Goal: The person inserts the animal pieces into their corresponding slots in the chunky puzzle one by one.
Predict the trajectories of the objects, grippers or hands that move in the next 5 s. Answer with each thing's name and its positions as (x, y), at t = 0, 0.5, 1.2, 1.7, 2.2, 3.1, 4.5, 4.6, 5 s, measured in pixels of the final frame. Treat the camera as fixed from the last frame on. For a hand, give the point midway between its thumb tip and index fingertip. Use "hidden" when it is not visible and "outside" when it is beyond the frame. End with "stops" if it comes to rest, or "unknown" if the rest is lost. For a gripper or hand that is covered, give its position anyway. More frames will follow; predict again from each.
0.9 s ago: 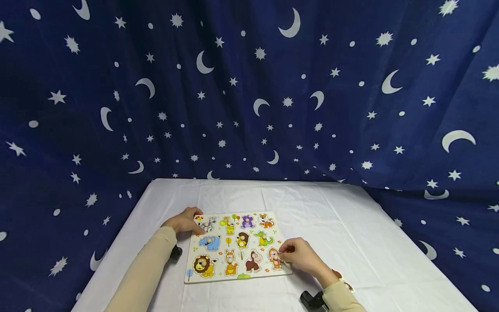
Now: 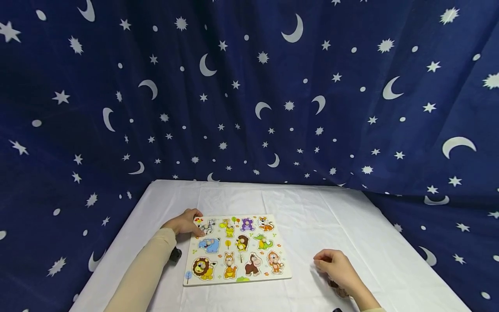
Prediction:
brown gorilla puzzle piece: (336, 284) (336, 284) (338, 284) (337, 283) (333, 283) (326, 280) (306, 277) (305, 276) (299, 274)
right hand: (321, 266) (338, 275) (343, 287) (344, 290) (341, 290) (336, 289) (315, 280) (313, 279) (306, 276)

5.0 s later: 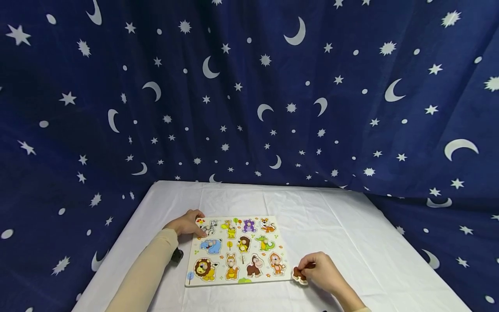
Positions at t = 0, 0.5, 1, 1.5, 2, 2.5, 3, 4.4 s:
brown gorilla puzzle piece: (300, 275) (290, 271) (279, 266) (269, 266) (262, 266) (258, 266) (256, 267) hidden
right hand: (307, 277) (297, 272) (285, 267) (275, 266) (268, 266) (263, 266) (262, 265) unknown

